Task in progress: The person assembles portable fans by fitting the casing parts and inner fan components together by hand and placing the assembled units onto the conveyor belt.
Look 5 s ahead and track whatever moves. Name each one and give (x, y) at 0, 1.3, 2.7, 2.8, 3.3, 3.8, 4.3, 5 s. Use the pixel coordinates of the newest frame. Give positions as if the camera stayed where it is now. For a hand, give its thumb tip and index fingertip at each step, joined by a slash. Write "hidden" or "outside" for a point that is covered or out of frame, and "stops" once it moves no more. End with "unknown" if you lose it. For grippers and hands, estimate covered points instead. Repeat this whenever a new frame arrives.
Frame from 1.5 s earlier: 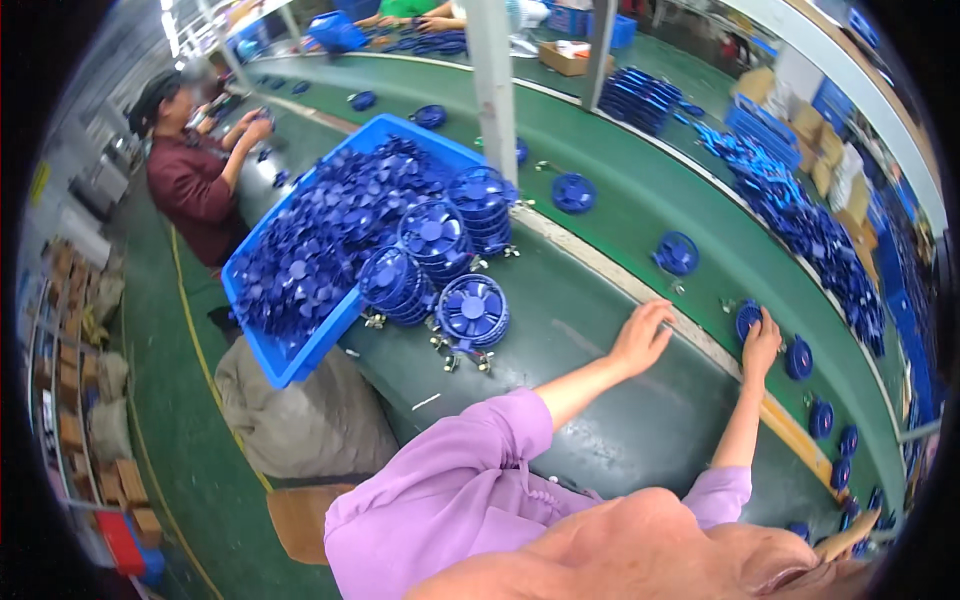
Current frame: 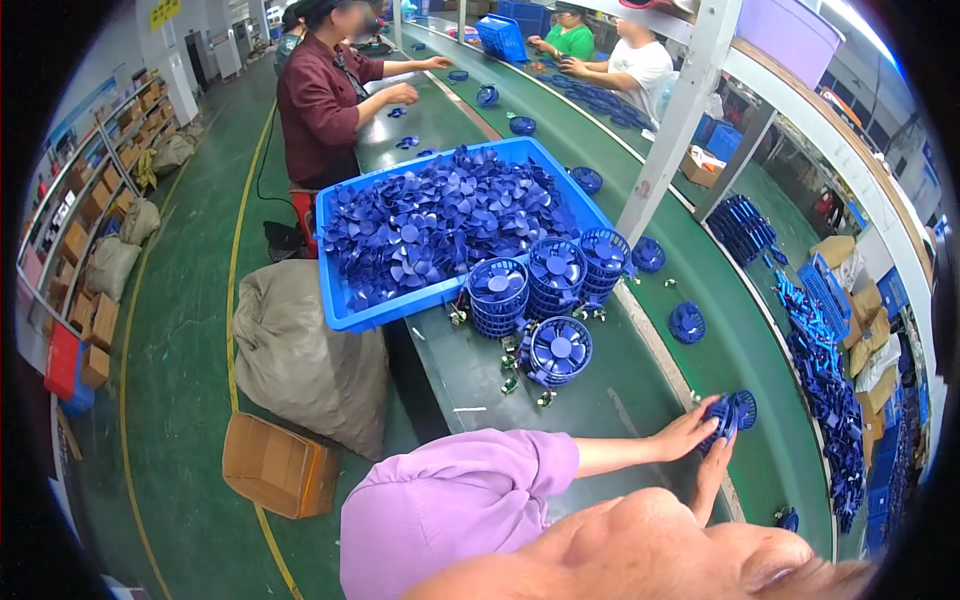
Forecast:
blue round fan casing: (718, 421) (711, 400) (778, 518) stops
blue round fan casing: (687, 322) (687, 322) (723, 377) (720, 372) (699, 363) (615, 375) stops
blue round fan casing: (648, 255) (648, 255) (648, 255) (648, 255) (648, 255) (648, 255) (709, 338) (619, 362)
left hand: (713, 422)/(719, 396) (710, 405)/(711, 392) (695, 424)/(696, 415) (697, 419)/(699, 409) (691, 447)/(690, 440) (702, 447)/(705, 434) (690, 442)/(685, 441) (676, 434)/(682, 423)
right hand: (724, 437)/(728, 415) (715, 421)/(719, 399) (712, 388)/(735, 372) (701, 385)/(727, 364) (690, 380)/(710, 349) (653, 395)/(659, 350) (697, 352)/(714, 336) (647, 399)/(671, 360)

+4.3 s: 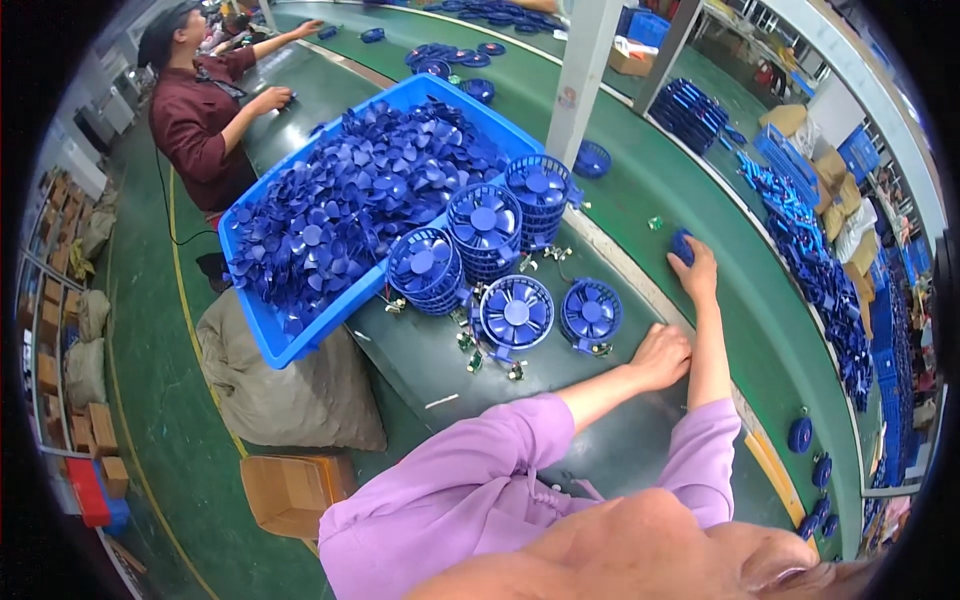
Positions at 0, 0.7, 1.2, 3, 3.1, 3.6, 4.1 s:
blue round fan casing: (682, 246) (588, 300) stops
left hand: (687, 359)/(681, 358) (670, 353)/(673, 339) (759, 424)/(792, 403) outside outside outside (582, 595)/(595, 575)
right hand: (670, 257)/(685, 235) (631, 333)/(647, 284) (681, 354)/(694, 348) (682, 358)/(695, 352) (686, 362)/(698, 354) stops

